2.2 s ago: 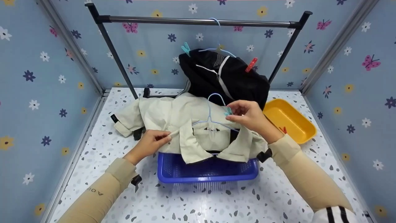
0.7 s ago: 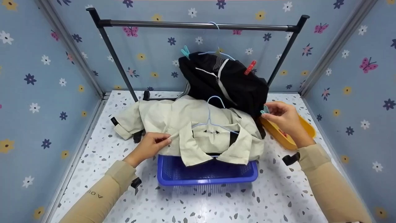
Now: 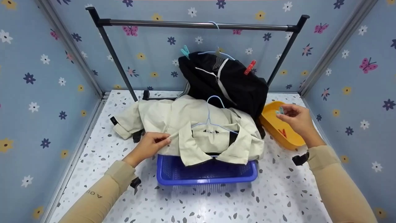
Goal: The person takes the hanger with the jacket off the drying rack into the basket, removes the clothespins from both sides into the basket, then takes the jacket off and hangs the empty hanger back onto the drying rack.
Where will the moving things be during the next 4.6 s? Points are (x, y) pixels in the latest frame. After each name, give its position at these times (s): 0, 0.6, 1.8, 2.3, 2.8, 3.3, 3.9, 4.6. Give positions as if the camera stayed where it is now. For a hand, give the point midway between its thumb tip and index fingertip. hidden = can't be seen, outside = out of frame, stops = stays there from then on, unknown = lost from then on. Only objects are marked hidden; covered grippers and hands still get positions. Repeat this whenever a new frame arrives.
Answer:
teal clothespin: (280, 111) (288, 116) (286, 127) hidden hidden hidden hidden hidden
right hand: (273, 108) (281, 113) (279, 126) (281, 119) (281, 110) (276, 106) (262, 109) (238, 115)

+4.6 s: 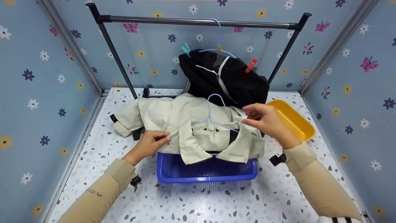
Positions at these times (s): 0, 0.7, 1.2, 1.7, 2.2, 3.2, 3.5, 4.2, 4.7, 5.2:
light blue wire hanger: (209, 123) (209, 123) (209, 123) (211, 123) (217, 122) (233, 119) (233, 119) (233, 118) (233, 115) (225, 114)
right hand: (239, 113) (217, 121) (210, 122) (206, 122) (213, 118) (229, 112) (230, 111) (231, 111) (232, 106) (223, 103)

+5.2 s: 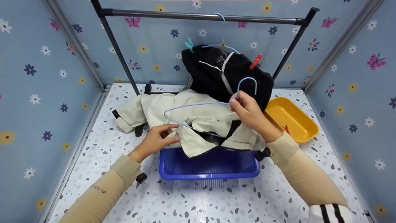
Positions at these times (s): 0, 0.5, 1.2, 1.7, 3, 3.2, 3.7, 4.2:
light blue wire hanger: (228, 111) (213, 104) (199, 85) (206, 91) (214, 107) (213, 110) (206, 112) (203, 110)
left hand: (176, 130) (175, 130) (178, 133) (173, 134) (155, 107) (162, 103) (185, 105) (184, 105)
right hand: (227, 100) (212, 91) (199, 71) (207, 74) (212, 92) (209, 95) (202, 98) (199, 97)

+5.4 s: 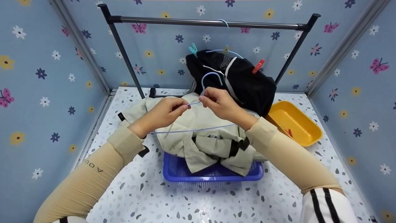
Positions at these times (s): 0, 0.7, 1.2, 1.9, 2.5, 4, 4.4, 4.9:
light blue wire hanger: (202, 111) (196, 109) (195, 112) (201, 114) (209, 103) (209, 63) (208, 55) (203, 60)
left hand: (185, 106) (178, 106) (183, 117) (196, 117) (184, 125) (177, 137) (170, 128) (169, 130)
right hand: (197, 98) (191, 95) (190, 99) (196, 97) (202, 87) (207, 45) (204, 38) (199, 43)

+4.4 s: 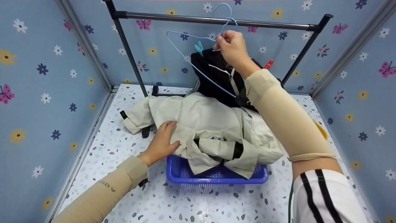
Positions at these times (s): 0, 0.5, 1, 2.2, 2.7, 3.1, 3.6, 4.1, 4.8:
light blue wire hanger: (215, 54) (209, 59) (209, 64) stops
left hand: (174, 128) (172, 130) (172, 130) (173, 130) (171, 124) (165, 113) (167, 109) (166, 109) (169, 111)
right hand: (211, 37) (206, 42) (204, 48) (219, 64) (235, 75) (246, 90) (251, 109) (249, 117) (248, 120)

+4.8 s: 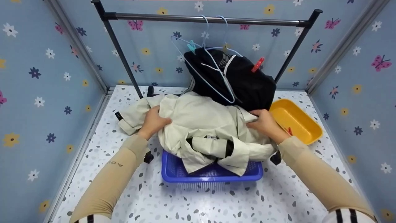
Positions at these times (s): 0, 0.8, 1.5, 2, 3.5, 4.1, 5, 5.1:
beige jacket: (204, 129) (209, 124) (211, 129) (206, 137) (205, 138) (204, 138) (207, 129) (207, 128)
left hand: (164, 111) (165, 99) (177, 103) (192, 137) (160, 121) (163, 124) (166, 105) (169, 108)
right hand: (242, 118) (245, 106) (238, 113) (226, 134) (211, 108) (208, 111) (220, 112) (221, 115)

